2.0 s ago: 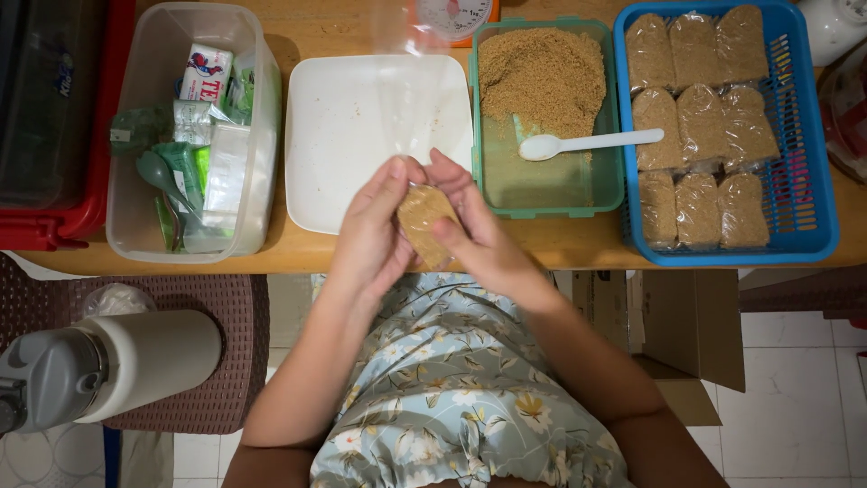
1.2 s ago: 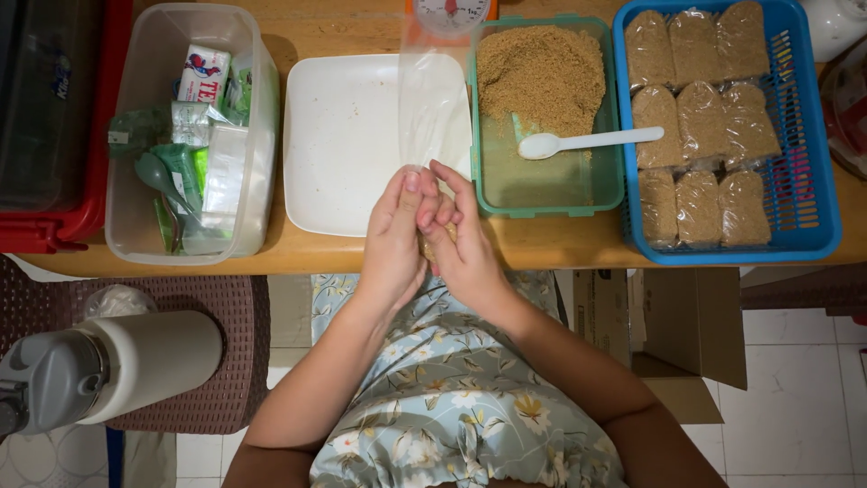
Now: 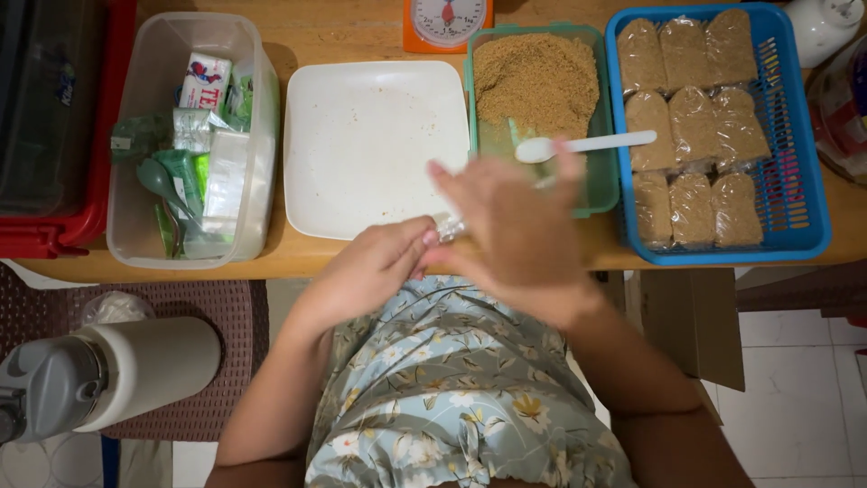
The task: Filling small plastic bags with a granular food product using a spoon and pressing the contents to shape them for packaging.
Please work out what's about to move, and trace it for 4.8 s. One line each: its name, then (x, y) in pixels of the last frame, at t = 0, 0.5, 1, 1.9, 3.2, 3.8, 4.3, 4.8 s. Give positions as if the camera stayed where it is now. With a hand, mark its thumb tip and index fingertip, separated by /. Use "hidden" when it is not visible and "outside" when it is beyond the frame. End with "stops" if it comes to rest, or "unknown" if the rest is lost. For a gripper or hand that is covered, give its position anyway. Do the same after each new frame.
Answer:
filled clear bag of brown sugar: (410, 264) (391, 237) (411, 224) (436, 201) (431, 191) (435, 201) (436, 229) (429, 206)
left hand: (432, 238)/(428, 265) (394, 214)/(419, 234) (423, 142)/(433, 130) (445, 199)/(447, 174) (446, 188)/(440, 161) (433, 142)/(441, 129) (383, 98)/(385, 96) (415, 170)/(394, 103)
right hand: (413, 255)/(430, 165) (511, 207)/(499, 198) (404, 197)/(382, 208) (439, 160)/(439, 190) (453, 166)/(461, 122) (432, 162)/(412, 180) (420, 187)/(402, 206) (426, 174)/(421, 175)

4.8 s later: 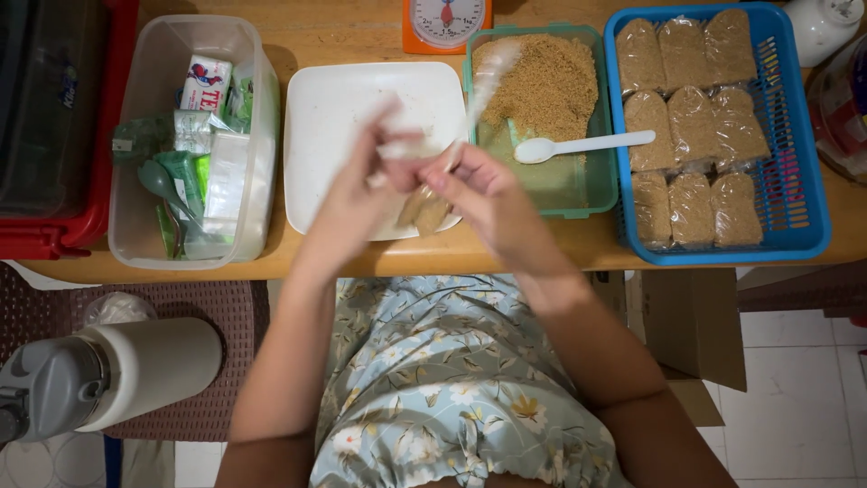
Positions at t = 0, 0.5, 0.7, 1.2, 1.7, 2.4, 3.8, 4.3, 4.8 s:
filled clear bag of brown sugar: (428, 207) (432, 227) (436, 222) (466, 251) (457, 231) (438, 188) (425, 203) (424, 202) (455, 202)
left hand: (413, 171)/(392, 105) (447, 242)/(447, 221) (448, 233)/(449, 213) (466, 217)/(469, 221) (464, 228)/(466, 187) (441, 210)/(425, 210) (404, 178)/(417, 185) (413, 180)/(414, 182) (437, 210)/(432, 192)
right hand: (424, 175)/(419, 176) (453, 194)/(459, 196) (459, 174)/(466, 185) (454, 163)/(411, 156) (470, 114)/(425, 114) (442, 183)/(453, 197) (414, 231)/(423, 238) (432, 228)/(448, 126) (436, 223)/(433, 182)

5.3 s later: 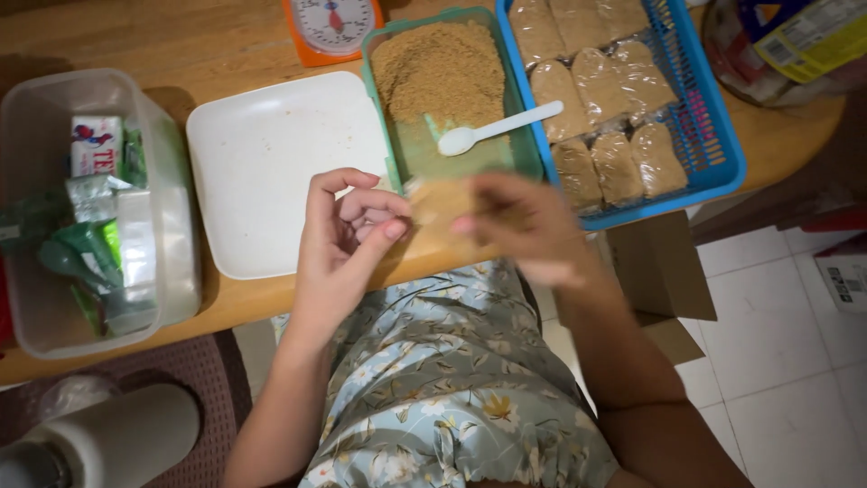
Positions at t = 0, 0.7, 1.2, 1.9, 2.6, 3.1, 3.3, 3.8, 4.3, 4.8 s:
filled clear bag of brown sugar: (450, 210) (579, 171) (562, 172) (557, 193) stops
thin clear plastic bag: hidden hidden hidden hidden (99, 264) (107, 240) (104, 249) (181, 203) (283, 174) (354, 160)
left hand: (399, 223)/(372, 181) (329, 199)/(323, 179) (304, 214)/(307, 203) (133, 255)/(100, 252) (44, 240)/(53, 234) (74, 250)/(45, 205) (93, 248)/(64, 209) (78, 233)/(120, 242) (211, 228)/(127, 140) (260, 205)/(264, 185)
right hand: (461, 222)/(464, 187) (577, 172)/(596, 151) (556, 171)/(550, 147) (391, 248)/(371, 217) (357, 243)/(333, 214) (186, 267)/(151, 232) (123, 266)/(104, 234) (221, 155)/(221, 152) (326, 100)/(334, 102) (448, 93)/(456, 96)

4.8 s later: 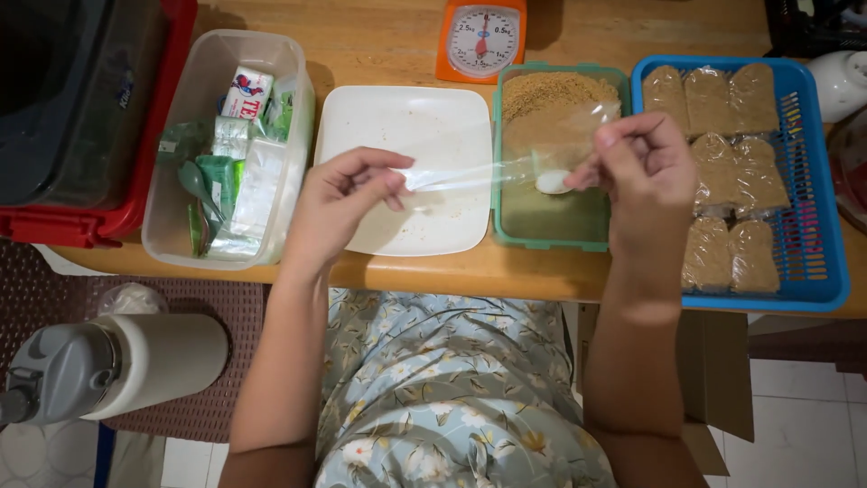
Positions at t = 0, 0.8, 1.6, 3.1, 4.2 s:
thin clear plastic bag: (494, 165) (408, 263) (415, 265) (450, 230) (441, 249)
left hand: (400, 179)/(408, 164) (401, 210)/(391, 237) (384, 175)/(396, 162) (436, 216)/(453, 196) (419, 226)/(428, 224)
right hand: (601, 132)/(607, 135) (421, 253)/(418, 265) (452, 233)/(438, 247) (471, 223)/(456, 248) (472, 223)/(461, 237)

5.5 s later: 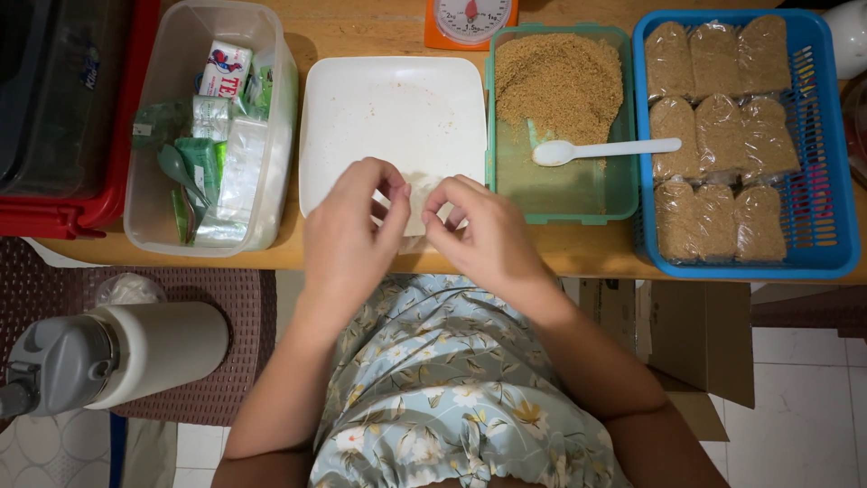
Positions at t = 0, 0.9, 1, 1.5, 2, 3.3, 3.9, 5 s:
thin clear plastic bag: (417, 217) (435, 149) (442, 148) (450, 145) (435, 133) (456, 114) (466, 105) (513, 125)
white plastic spoon: (604, 149) (604, 149) (604, 149) (604, 149) (604, 149) (592, 162) (573, 145) (600, 160)
left hand: (406, 190)/(401, 193) (421, 139)/(417, 135) (428, 136)/(424, 137) (438, 155)/(434, 134) (424, 117)/(418, 117) (458, 92)/(455, 94) (476, 77)/(473, 81) (524, 110)/(519, 116)
right hand: (425, 213)/(428, 215) (443, 150)/(450, 146) (451, 148)/(457, 152) (467, 138)/(470, 152) (447, 133)/(449, 140) (586, 162)/(609, 184) (557, 155)/(585, 160) (608, 178)/(611, 167)

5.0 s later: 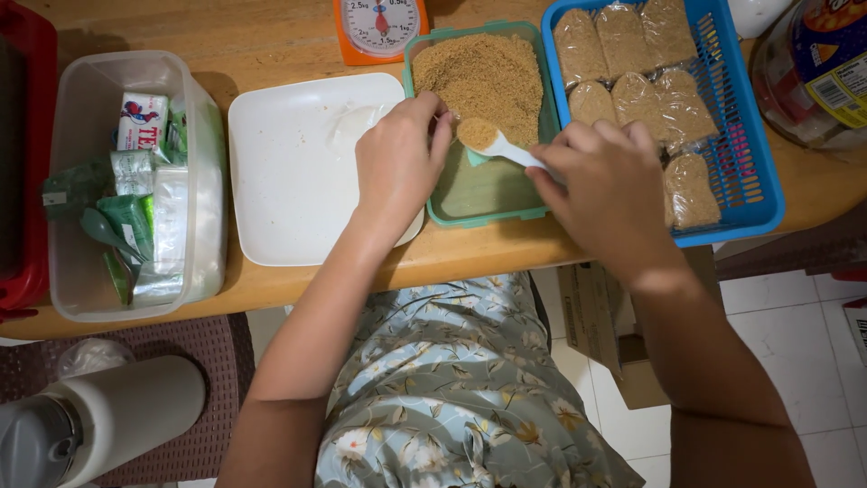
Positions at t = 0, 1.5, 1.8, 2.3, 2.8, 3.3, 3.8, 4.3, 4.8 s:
thin clear plastic bag: (436, 133) (461, 141) (458, 138) (439, 130) (397, 118) (425, 125) (431, 130) (438, 129) (443, 133)
white plastic spoon: (522, 156) (502, 142) (480, 137) (505, 107) (524, 156) (490, 132) (515, 140) (518, 156) (517, 160)
left hand: (443, 116)/(441, 122) (461, 130)/(451, 134) (455, 125)/(444, 130) (431, 113)/(425, 121) (377, 88)/(373, 103) (414, 99)/(404, 113) (423, 123)/(421, 115) (435, 112)/(428, 121) (443, 111)/(430, 127)
right hand: (536, 171)/(537, 160) (523, 126)/(529, 156) (490, 103)/(497, 117) (515, 89)/(529, 93) (527, 147)/(547, 164) (482, 139)/(502, 149) (512, 153)/(522, 146) (528, 171)/(528, 159) (524, 174)/(526, 161)

